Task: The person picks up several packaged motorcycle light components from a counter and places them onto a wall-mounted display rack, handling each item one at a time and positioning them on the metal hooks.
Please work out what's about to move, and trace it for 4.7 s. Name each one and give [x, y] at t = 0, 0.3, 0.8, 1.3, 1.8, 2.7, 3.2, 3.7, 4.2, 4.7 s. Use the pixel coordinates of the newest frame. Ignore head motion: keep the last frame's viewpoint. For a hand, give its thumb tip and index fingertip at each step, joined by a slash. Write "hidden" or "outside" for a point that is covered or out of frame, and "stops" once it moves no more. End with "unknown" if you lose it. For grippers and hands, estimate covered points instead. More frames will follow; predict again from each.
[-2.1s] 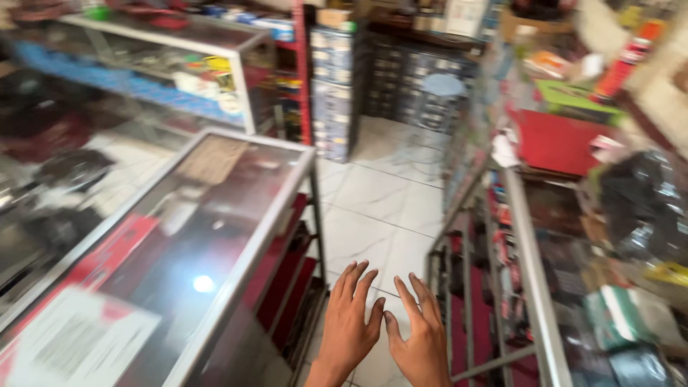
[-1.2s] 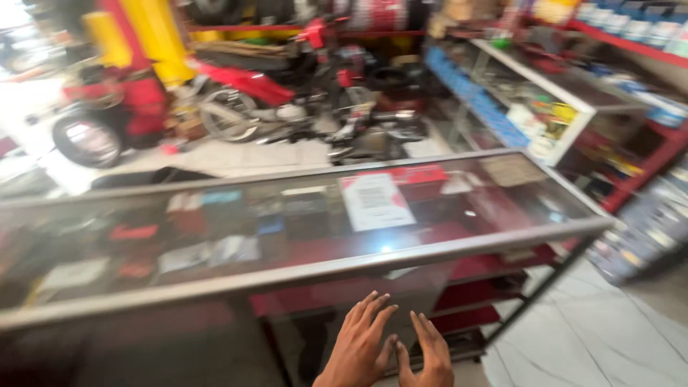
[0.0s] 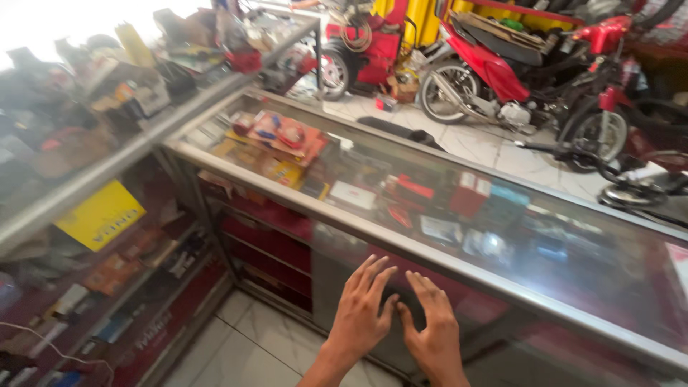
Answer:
yellow Panom blister pack with red part: [243, 126] [243, 126] [243, 126] [243, 126] [243, 126] [291, 192] [306, 232] [378, 286] [426, 362] outside
left hand: [394, 298]/[392, 267] [300, 297]/[291, 268] [274, 254]/[262, 231] [262, 196]/[254, 176] [246, 161]/[241, 135] [252, 163]/[244, 138] [257, 189]/[256, 161] [336, 218]/[347, 205] [418, 297]/[428, 295] outside
right hand: [400, 305]/[411, 271] [311, 301]/[313, 268] [286, 258]/[286, 230] [268, 213]/[266, 186] [247, 186]/[253, 159] [251, 176]/[272, 157] [266, 189]/[290, 176] [338, 246]/[374, 232] [384, 324]/[441, 324] outside

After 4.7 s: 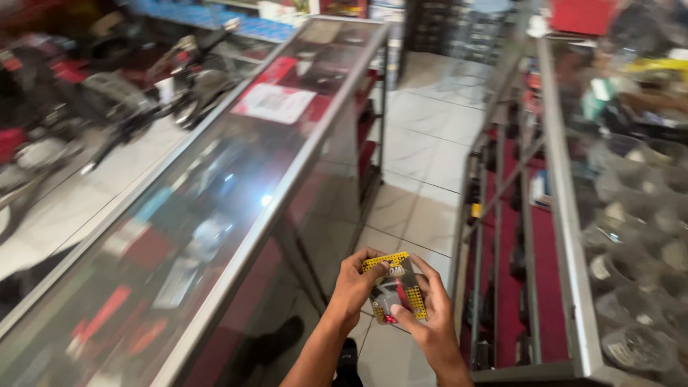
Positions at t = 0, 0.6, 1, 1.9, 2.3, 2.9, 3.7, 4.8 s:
yellow Panom blister pack with red part: [394, 288] [388, 234] [405, 217] [498, 143] [511, 120] [510, 78] [528, 56] [627, 27]
left hand: [386, 266]/[388, 266] [387, 212]/[388, 208] [404, 197]/[406, 195] [504, 119]/[503, 129] [521, 97]/[516, 103] [526, 55]/[519, 62] [538, 41]/[536, 44] outside
right hand: [394, 308]/[410, 257] [387, 229]/[408, 210] [397, 208]/[426, 189] [495, 136]/[518, 124] [510, 112]/[529, 105] [525, 62]/[524, 67] [538, 43]/[538, 47] [642, 27]/[645, 27]

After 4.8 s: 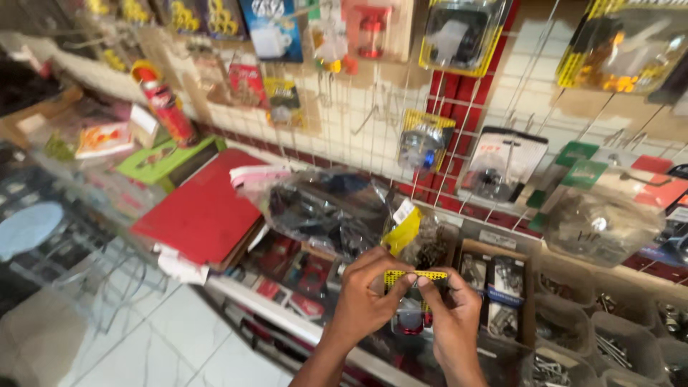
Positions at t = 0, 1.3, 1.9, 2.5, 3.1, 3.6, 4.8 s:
yellow Panom blister pack with red part: [412, 299] [404, 164] [406, 145] [409, 137] [410, 136] [412, 136] [417, 139]
left hand: [413, 276]/[408, 270] [398, 136]/[399, 132] [398, 121]/[395, 126] [398, 125]/[387, 98] [402, 129]/[389, 100] [391, 136]/[385, 113] [428, 167]/[400, 121]
right hand: [422, 279]/[420, 274] [417, 141]/[416, 139] [416, 127]/[419, 121] [402, 152]/[439, 109] [406, 154]/[440, 106] [400, 152]/[445, 112] [469, 182]/[473, 148]

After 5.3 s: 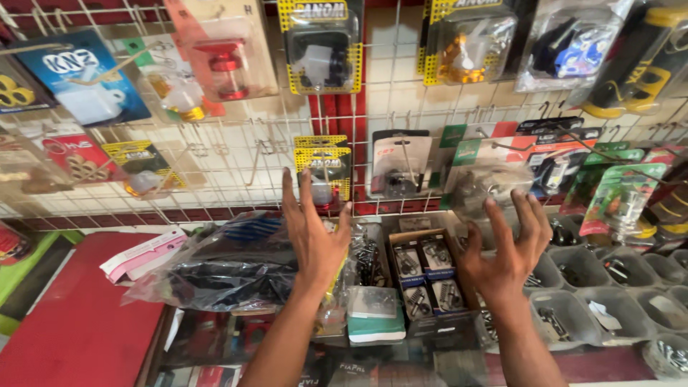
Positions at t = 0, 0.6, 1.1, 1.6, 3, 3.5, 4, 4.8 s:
left hand: [348, 208]/[304, 171] [351, 209]/[315, 174] [360, 216]/[320, 190] [379, 272]/[359, 241] outside unknown
right hand: [477, 226]/[487, 204] [483, 223]/[495, 198] [487, 226]/[504, 199] [450, 278]/[452, 254] outside unknown

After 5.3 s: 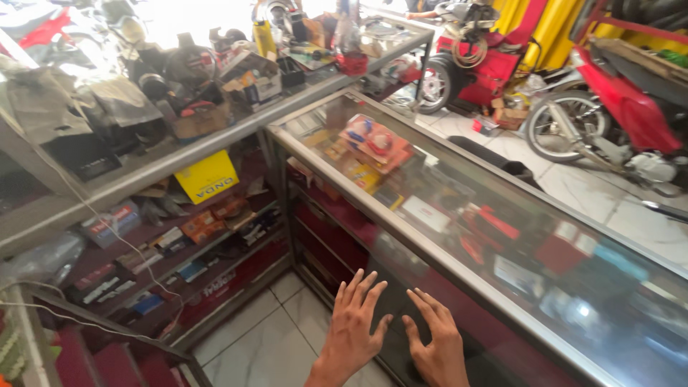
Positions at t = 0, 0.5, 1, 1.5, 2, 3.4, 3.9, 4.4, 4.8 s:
orange blister pack with blue part: [360, 130] [360, 130] [360, 130] [360, 130] [353, 138] [392, 188] [421, 246] [463, 357] outside
left hand: [389, 318]/[383, 281] [351, 260]/[344, 230] [346, 185]/[341, 161] [343, 146]/[336, 131] [351, 142]/[344, 137] [386, 173]/[396, 160] [438, 228]/[444, 226] [494, 339]/[506, 344] outside
right hand: [405, 319]/[411, 289] [365, 255]/[370, 230] [352, 205]/[358, 183] [330, 169]/[342, 147] [331, 161]/[352, 138] [381, 200]/[418, 185] [406, 256]/[451, 248] [451, 359]/outside outside

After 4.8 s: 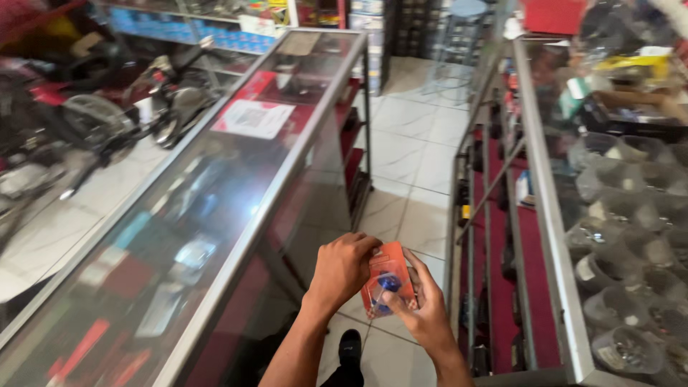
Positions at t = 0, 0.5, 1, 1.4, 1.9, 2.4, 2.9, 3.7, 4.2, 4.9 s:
orange blister pack with blue part: [387, 281] [420, 226] [436, 185] [468, 161] [513, 127] [521, 88] [497, 48] [542, 23] [581, 15] outside
left hand: [369, 250]/[377, 245] [409, 193]/[414, 188] [430, 154]/[438, 150] [471, 130]/[475, 127] [512, 111]/[509, 105] [524, 84]/[519, 69] [496, 49]/[493, 28] [544, 1]/[552, 9] outside outside
right hand: [385, 293]/[402, 248] [417, 226]/[436, 198] [433, 174]/[454, 154] [467, 147]/[484, 132] [522, 111]/[545, 102] [529, 77]/[539, 71] [500, 33]/[518, 30] [561, 7]/[567, 9] [597, 9]/[616, 10] outside

